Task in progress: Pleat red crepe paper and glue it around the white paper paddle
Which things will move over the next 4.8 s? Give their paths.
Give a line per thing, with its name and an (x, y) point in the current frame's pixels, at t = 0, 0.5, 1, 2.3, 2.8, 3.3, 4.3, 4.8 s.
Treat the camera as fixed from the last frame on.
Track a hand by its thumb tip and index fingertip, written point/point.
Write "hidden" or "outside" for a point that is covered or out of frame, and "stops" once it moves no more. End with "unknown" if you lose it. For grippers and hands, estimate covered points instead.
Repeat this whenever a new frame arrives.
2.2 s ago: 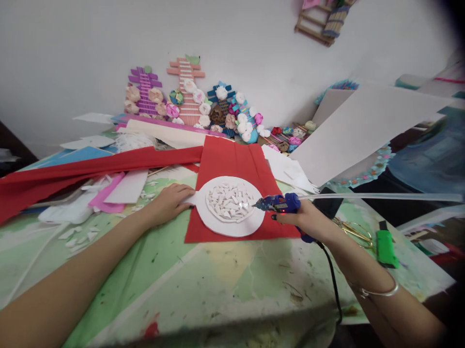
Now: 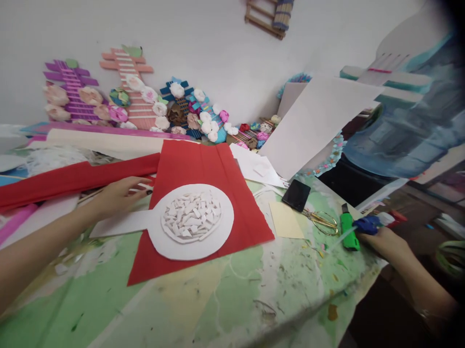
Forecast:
red crepe paper sheet: (200, 179) (200, 179) (201, 179) (199, 179) (202, 171) stops
left hand: (154, 190)/(152, 184) (153, 183)/(153, 178) (161, 168)/(158, 163) (177, 144)/(173, 144) (164, 124)/(170, 122) (150, 136)/(159, 128) (144, 134)/(146, 132) (143, 136)/(147, 132)
right hand: (356, 234)/(362, 235) (359, 226)/(372, 229) (327, 188)/(329, 181) (222, 147)/(223, 144) (235, 127)/(233, 122) (258, 131)/(254, 127) (243, 164)/(238, 149) (244, 167)/(243, 159)

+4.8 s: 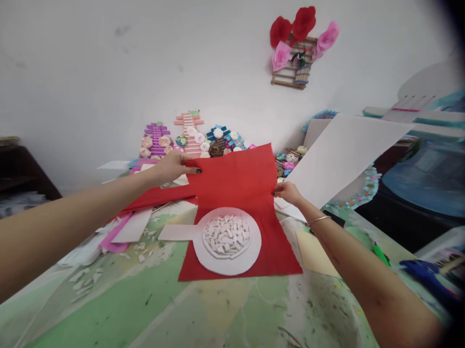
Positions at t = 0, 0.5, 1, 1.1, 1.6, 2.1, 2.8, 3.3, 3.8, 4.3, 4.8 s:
red crepe paper sheet: (236, 196) (239, 201) (243, 216) (245, 218) (246, 225) (228, 214) (265, 258) (265, 261) (237, 236) (232, 243) (234, 249)
left hand: (203, 173)/(205, 170) (201, 184)/(204, 182) (195, 212)/(197, 209) (194, 216)/(196, 213) (195, 217)/(197, 216) (199, 199)/(200, 198) (227, 273)/(225, 268) (230, 272)/(225, 271) (204, 260)/(211, 256) (199, 262)/(203, 263) (200, 268)/(195, 280)
right hand: (270, 195)/(269, 188) (271, 175)/(269, 162) (299, 213)/(297, 211) (301, 219)/(299, 216) (301, 219)/(296, 217) (258, 214)/(236, 212) (244, 218)/(224, 217) (247, 222)/(223, 225) (244, 267)/(221, 268) (256, 279)/(228, 272) (285, 283)/(282, 288)

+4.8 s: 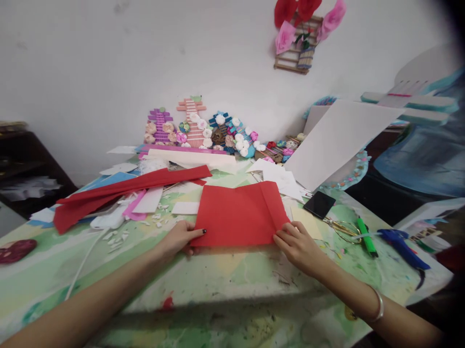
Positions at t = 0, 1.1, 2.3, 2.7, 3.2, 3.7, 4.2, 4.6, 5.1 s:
white paper paddle: (186, 208) (186, 208) (196, 207) stops
left hand: (210, 230)/(206, 240) (212, 187)/(203, 190) (196, 211)/(200, 204) (193, 210)/(199, 204) (192, 209)/(199, 205) (192, 208)/(199, 204) (192, 208)/(197, 203) (200, 192)/(204, 186) (208, 183)/(205, 183)
right hand: (279, 240)/(277, 245) (273, 184)/(272, 190) (235, 222)/(233, 219) (215, 243)/(219, 243) (207, 239)/(212, 244) (203, 248)/(199, 247) (199, 264)/(194, 241) (214, 222)/(207, 212) (273, 181)/(275, 181)

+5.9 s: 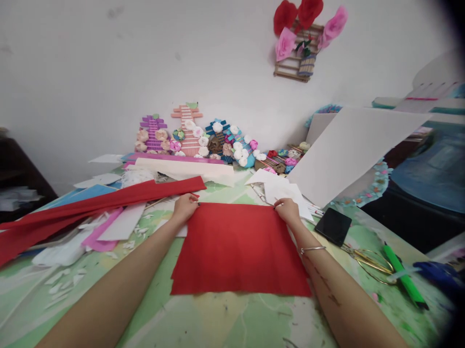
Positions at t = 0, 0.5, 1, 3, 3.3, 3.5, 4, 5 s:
red crepe paper sheet: (237, 246) (238, 244) (239, 240) (235, 233) (235, 233) (235, 233) (238, 232) (236, 237)
white paper paddle: (182, 231) (182, 231) (182, 228) (183, 223) (179, 224) (169, 225) stops
left hand: (197, 204)/(198, 201) (189, 203)/(193, 200) (176, 231)/(184, 223) (180, 226)/(185, 217) (180, 223)/(180, 220) (190, 232)/(183, 233) (189, 244)/(189, 237) (231, 222)/(232, 206)
right hand: (279, 209)/(274, 207) (278, 199)/(276, 195) (216, 291)/(212, 280) (264, 208)/(264, 205) unknown

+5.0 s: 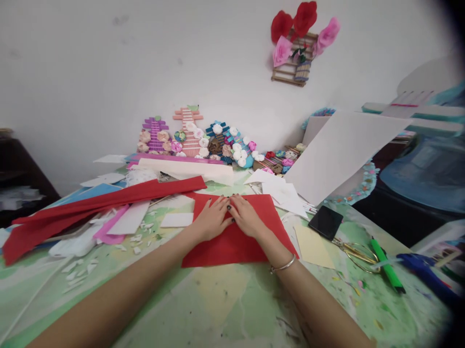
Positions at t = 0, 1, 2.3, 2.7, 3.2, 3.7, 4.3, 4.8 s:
left hand: (230, 218)/(231, 203) (199, 194)/(193, 192) (201, 194)/(199, 193) (201, 188)/(199, 187) (228, 211)/(231, 203) (226, 213)/(220, 201) (207, 221)/(204, 207) (192, 212)/(191, 209)
right hand: (230, 207)/(228, 198) (241, 192)/(238, 198) (243, 197)/(241, 202) (247, 197)/(244, 198) (227, 202)/(224, 201) (229, 206)/(234, 199) (240, 211)/(243, 202) (246, 209)/(247, 201)

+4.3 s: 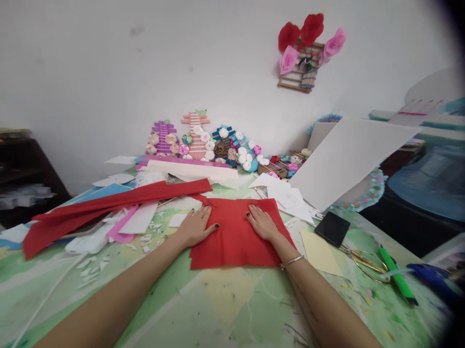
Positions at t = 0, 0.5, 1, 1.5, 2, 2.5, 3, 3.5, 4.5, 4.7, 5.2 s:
white paper paddle: (177, 220) (177, 220) (177, 220) (177, 220) (177, 220) (177, 220) (177, 220) (177, 220) (177, 220) (183, 223) (196, 228)
left hand: (214, 223)/(211, 209) (200, 214)/(199, 210) (205, 228)/(196, 236) (200, 227)/(196, 235) (203, 224)/(197, 235) (203, 213)/(201, 218) (201, 215)/(197, 219) (222, 209)/(223, 206) (208, 208)/(208, 205) (201, 212)/(201, 202) (194, 234)/(196, 221)
right hand: (247, 214)/(249, 206) (253, 212)/(253, 205) (278, 219)/(281, 218) (283, 216)/(283, 216) (280, 217)/(282, 216) (277, 214)/(281, 216) (280, 214)/(281, 215) (246, 213)/(244, 208) (256, 212)/(257, 205) (261, 211)/(260, 211) (272, 204)/(269, 205)

